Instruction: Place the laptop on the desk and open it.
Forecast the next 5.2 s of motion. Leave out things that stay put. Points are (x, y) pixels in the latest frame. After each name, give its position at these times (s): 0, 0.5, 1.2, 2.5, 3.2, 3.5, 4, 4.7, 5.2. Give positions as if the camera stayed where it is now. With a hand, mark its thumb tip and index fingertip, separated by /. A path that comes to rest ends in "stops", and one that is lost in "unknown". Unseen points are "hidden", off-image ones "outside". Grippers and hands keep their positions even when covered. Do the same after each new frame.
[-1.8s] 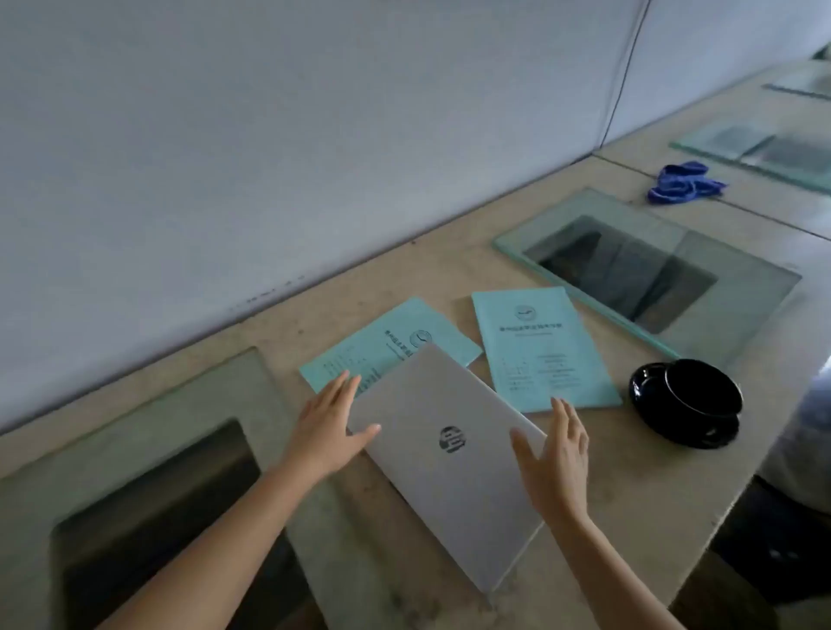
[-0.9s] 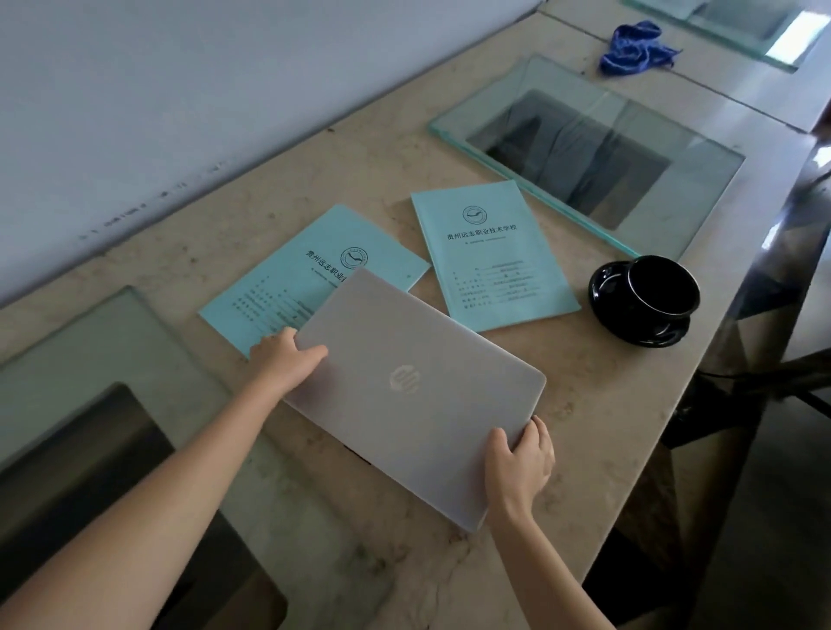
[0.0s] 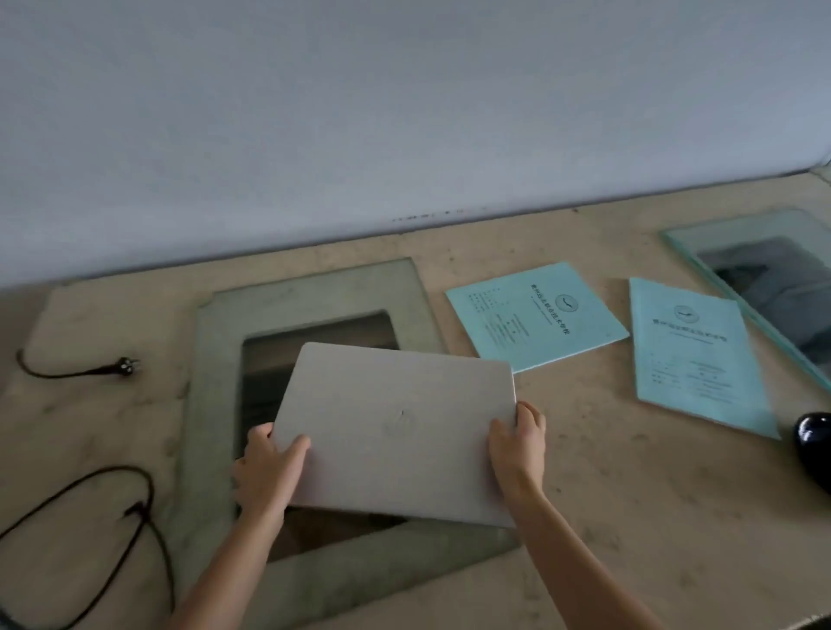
silver HP laptop: (400, 431) (315, 472) (331, 471) (331, 468) (332, 467) (322, 468) (318, 431) (316, 414) (315, 411)
left hand: (307, 433)/(280, 429) (216, 518)/(189, 520) (236, 530)/(198, 525) (251, 587)/(192, 541) (229, 585)/(197, 550) (234, 578)/(187, 511) (236, 580)/(204, 469) (236, 581)/(200, 466) (188, 537)/(147, 476)
right hand: (499, 422)/(504, 408) (407, 431)/(411, 411) (418, 433)/(422, 412) (330, 558)/(312, 493) (307, 533)/(320, 512) (279, 445)/(287, 433) (263, 316)/(262, 321) (266, 265)/(265, 270) (150, 316)/(123, 300)

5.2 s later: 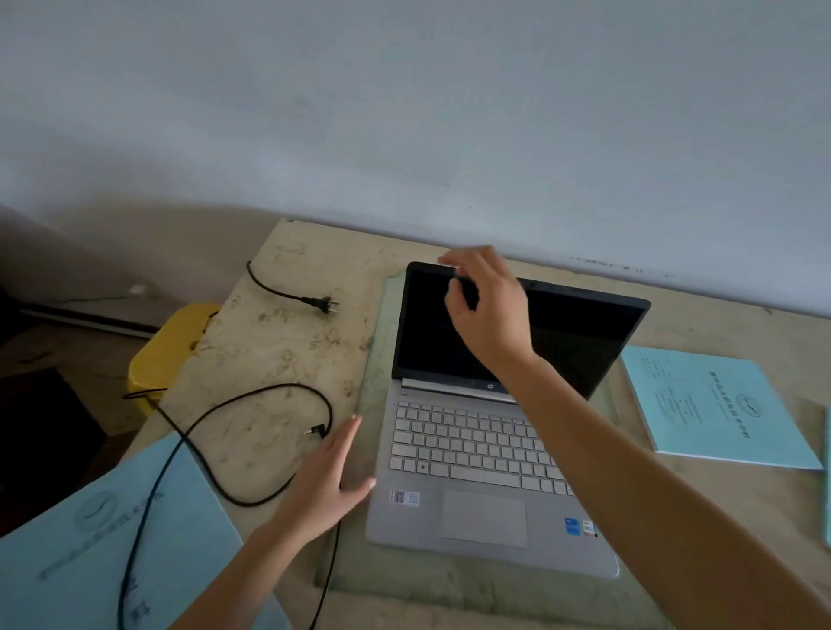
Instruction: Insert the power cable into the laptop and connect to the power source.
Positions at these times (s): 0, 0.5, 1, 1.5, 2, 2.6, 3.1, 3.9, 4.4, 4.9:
black power cable with adapter: (227, 404) (225, 405) (231, 401) (255, 415) (288, 419) (298, 408) (290, 409) (281, 409) (272, 410) (257, 415)
left hand: (378, 474)/(358, 406) (301, 462)/(264, 410) (334, 486)/(294, 416) (467, 512)/(442, 430) (591, 492)/(573, 408) (590, 498)/(577, 411) (592, 499)/(575, 412) (591, 499)/(575, 413) (591, 498)/(574, 410) (587, 497)/(566, 415)
right hand: (455, 281)/(441, 260) (321, 444)/(321, 419) (356, 454)/(340, 431) (562, 593)/(531, 588) (658, 509)/(639, 498) (603, 425)/(604, 423) (596, 422)/(593, 417) (597, 429)/(593, 418) (595, 426)/(593, 415) (601, 448)/(597, 423)

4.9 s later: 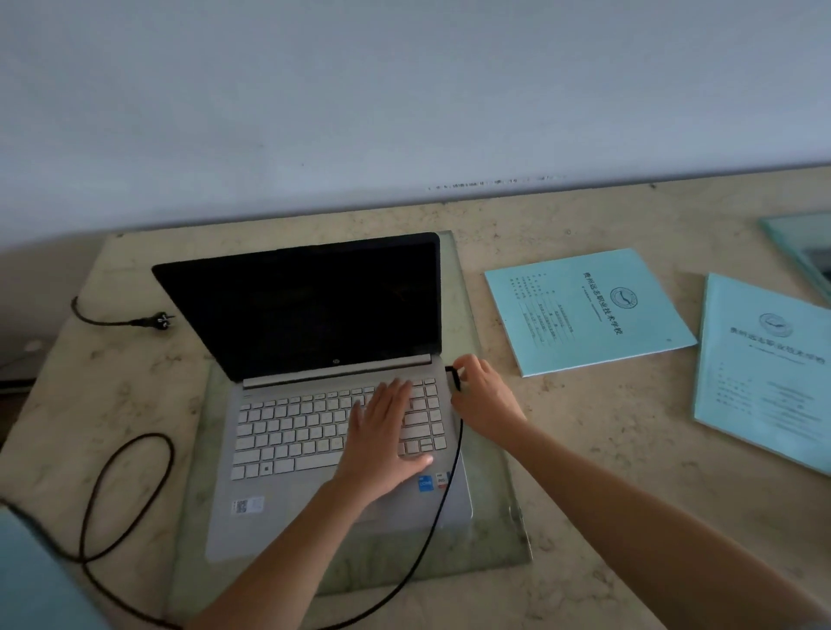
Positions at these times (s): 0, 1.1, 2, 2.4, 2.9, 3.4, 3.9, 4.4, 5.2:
black power cable with adapter: (110, 460) (116, 469) (116, 469) (116, 469) (116, 469) (228, 456) (123, 437) outside (15, 344)
left hand: (435, 451)/(404, 373) outside outside outside outside (148, 332)/(157, 316) (28, 288)/(23, 283) outside outside
right hand: (455, 394)/(453, 368) outside outside outside outside (16, 441)/(66, 394) outside/(6, 316) outside outside

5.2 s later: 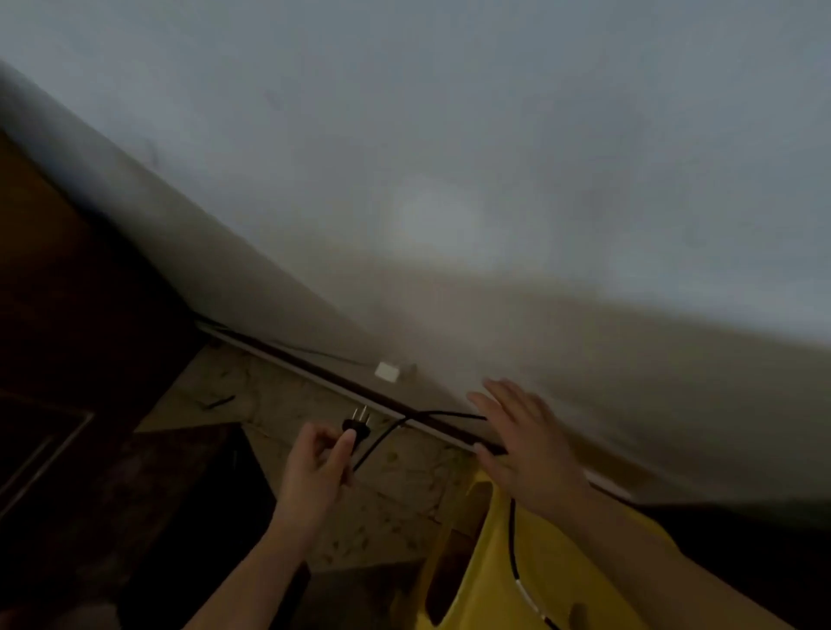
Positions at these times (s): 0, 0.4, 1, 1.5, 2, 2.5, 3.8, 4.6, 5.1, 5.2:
black power cable with adapter: (435, 413) (481, 416) (497, 417) (496, 418) (498, 418) (495, 422) (509, 421) (508, 421) (517, 528) (517, 528)
left hand: (350, 432)/(348, 444) (377, 407)/(377, 416) (376, 397)/(375, 405) (374, 393)/(370, 397) (374, 393)/(369, 401) (372, 392)/(385, 403) (377, 387)/(388, 399) (375, 389)/(378, 399) (394, 377)/(383, 334) (413, 374)/(397, 307)
right hand: (474, 443)/(468, 397) (480, 384)/(431, 361) (478, 367)/(434, 352) (476, 365)/(434, 351) (486, 367)/(439, 349) (479, 375)/(433, 358) (489, 374)/(438, 357) (482, 382)/(434, 361) (426, 432)/(405, 355) (420, 422)/(410, 327)

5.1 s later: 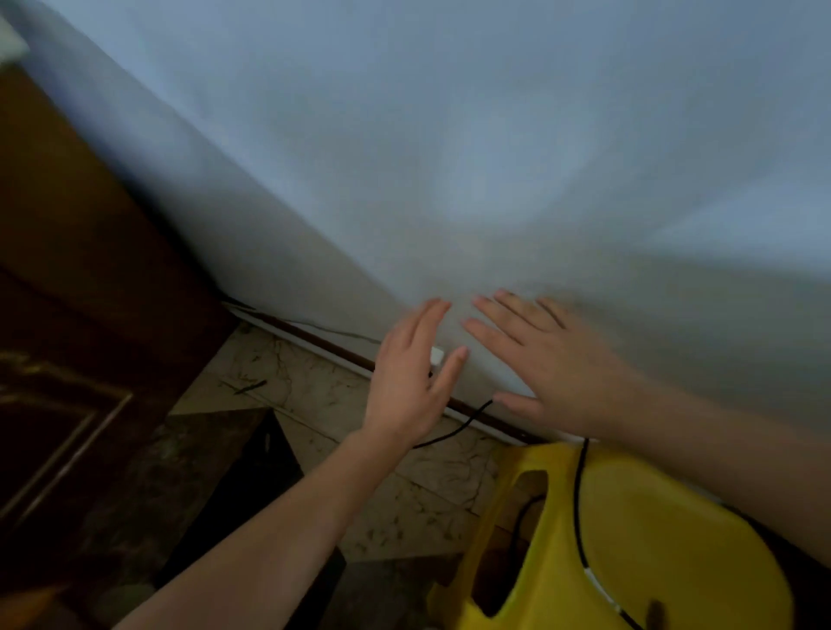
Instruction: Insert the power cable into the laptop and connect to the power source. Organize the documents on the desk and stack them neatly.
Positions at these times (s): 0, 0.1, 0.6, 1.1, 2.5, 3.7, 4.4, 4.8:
left hand: (465, 341)/(448, 296) (510, 327)/(482, 252) unknown
right hand: (496, 405)/(473, 319) (507, 387)/(495, 278) unknown

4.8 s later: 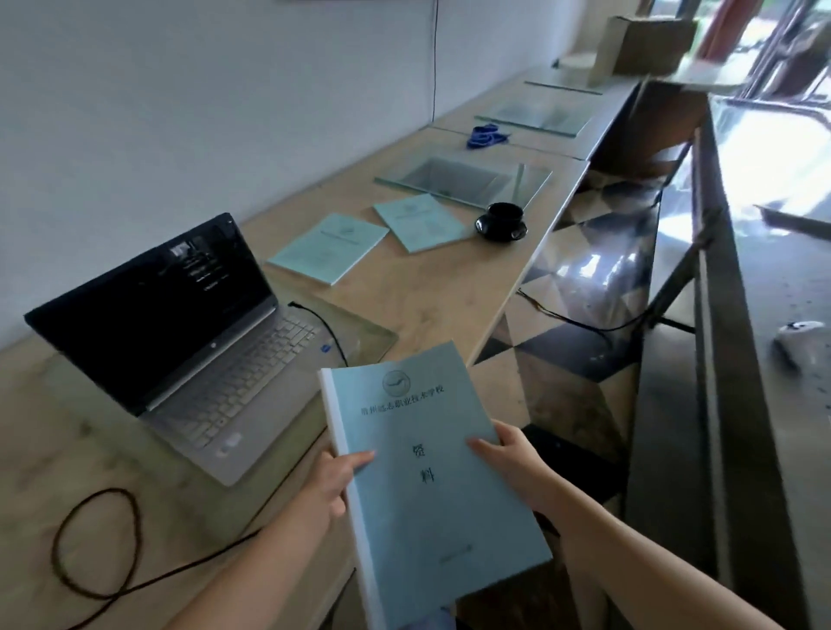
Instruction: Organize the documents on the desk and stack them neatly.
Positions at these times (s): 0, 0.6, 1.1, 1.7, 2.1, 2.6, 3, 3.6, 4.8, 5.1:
large blue document with white spine: (428, 478) (446, 364) (421, 336) (401, 341) (405, 348) stops
thin teal booklet: (330, 247) (330, 247) (330, 247) (330, 247) (330, 247) (316, 241) (321, 230) (376, 225) (426, 281) (424, 283)
left hand: (379, 462)/(374, 457) (410, 316)/(402, 319) (394, 280)/(388, 278) (356, 272)/(352, 278) (312, 242)/(296, 246) (294, 249)/(269, 251) (302, 221)/(305, 222) (366, 221)/(345, 222) (393, 295)/(390, 296) (390, 295)/(386, 297)
right hand: (469, 439)/(462, 434) (467, 293)/(465, 295) (446, 262)/(441, 265) (412, 235)/(418, 237) (373, 230)/(376, 243) (349, 213)/(346, 215) (349, 215)/(345, 221) (393, 204)/(389, 208) (440, 248)/(434, 252) (438, 248)/(431, 252)

